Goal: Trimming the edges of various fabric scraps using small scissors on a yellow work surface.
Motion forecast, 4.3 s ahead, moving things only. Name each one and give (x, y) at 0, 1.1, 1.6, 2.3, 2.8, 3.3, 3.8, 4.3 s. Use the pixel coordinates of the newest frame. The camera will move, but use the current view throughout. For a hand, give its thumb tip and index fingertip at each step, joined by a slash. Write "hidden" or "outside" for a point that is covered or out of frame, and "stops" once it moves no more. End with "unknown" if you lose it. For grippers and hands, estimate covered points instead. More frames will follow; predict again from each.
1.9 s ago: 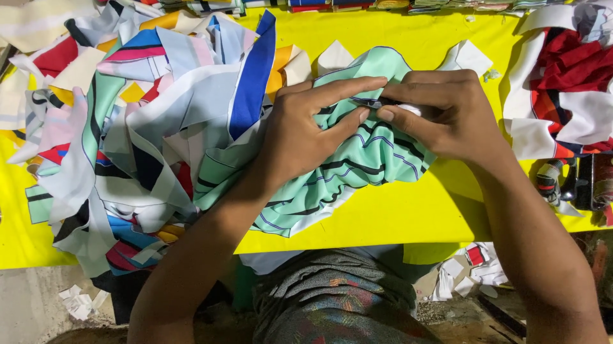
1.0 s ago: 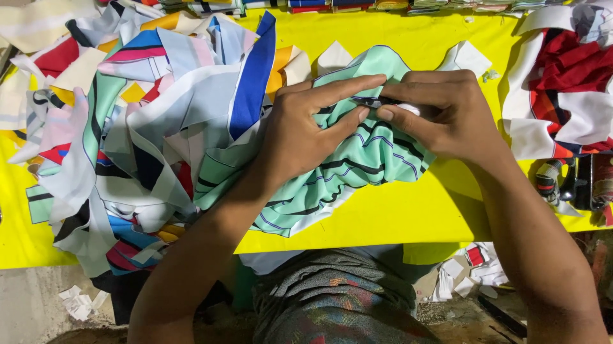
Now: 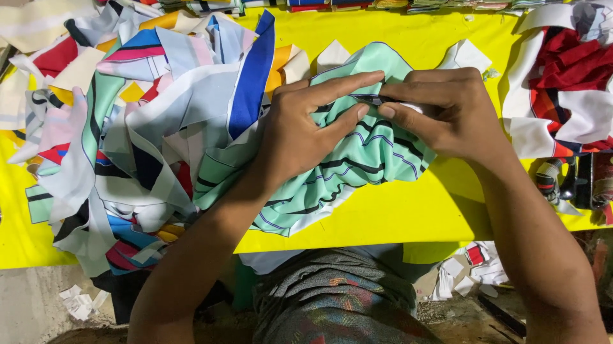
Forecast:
right hand: (380, 109)/(376, 98) (378, 109)/(376, 101) (378, 110)/(375, 102) (381, 107)/(379, 98) (374, 110)/(378, 109) (373, 109)/(379, 110) (376, 108)/(381, 111) (378, 108)/(382, 114)

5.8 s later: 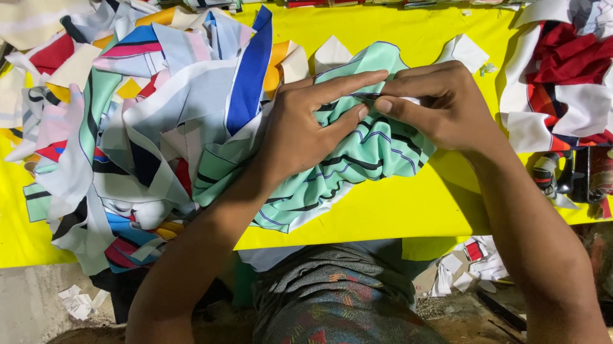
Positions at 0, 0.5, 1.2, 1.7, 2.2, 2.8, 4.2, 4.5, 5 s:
mint green striped fabric: (345, 153) (345, 151) (345, 146) (343, 129) (343, 142) (336, 141) (342, 157) (342, 156) (340, 152)
small thread snips with white handle: (389, 97) (388, 96) (422, 73) (556, 37) (453, 61) (442, 67) (424, 72) (428, 68) (432, 68)
left hand: (365, 107)/(382, 72) (365, 107)/(380, 71) (353, 97)/(357, 29) (288, 60)/(277, 35) (316, 99)/(348, 58) (349, 88)/(337, 29) (364, 134)/(371, 111) (362, 128)/(365, 121) (357, 119)/(360, 95)
right hand: (376, 103)/(374, 112) (380, 103)/(376, 107) (384, 93)/(391, 86) (497, 72)/(512, 47) (418, 80)/(441, 95) (401, 75)/(413, 73) (390, 84)/(396, 93) (395, 75)/(399, 87) (439, 76)/(406, 66)

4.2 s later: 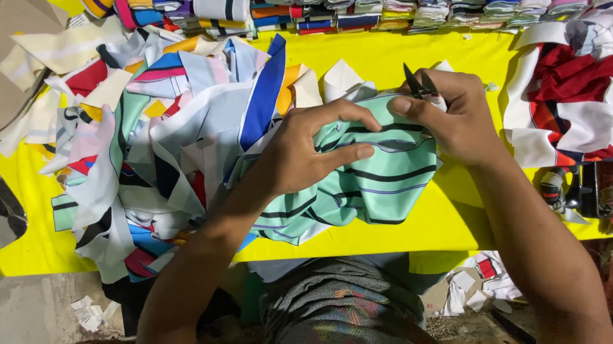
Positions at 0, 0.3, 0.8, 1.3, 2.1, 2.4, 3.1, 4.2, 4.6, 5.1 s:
small thread snips with white handle: (426, 93) (430, 89) (434, 89) (406, 124) (396, 123) (395, 123) (396, 122) (391, 124) stops
left hand: (371, 150)/(377, 129) (369, 145)/(371, 138) (363, 136)/(366, 114) (362, 136)/(363, 111) (368, 136)/(369, 111) (368, 135)/(370, 109) (369, 135)/(372, 108) stops
right hand: (395, 103)/(400, 112) (399, 96)/(403, 106) (440, 96)/(410, 87) (407, 133)/(387, 123) (388, 134)/(376, 121) (388, 134)/(375, 121) (388, 134)/(377, 122) (383, 137)/(374, 125) stops

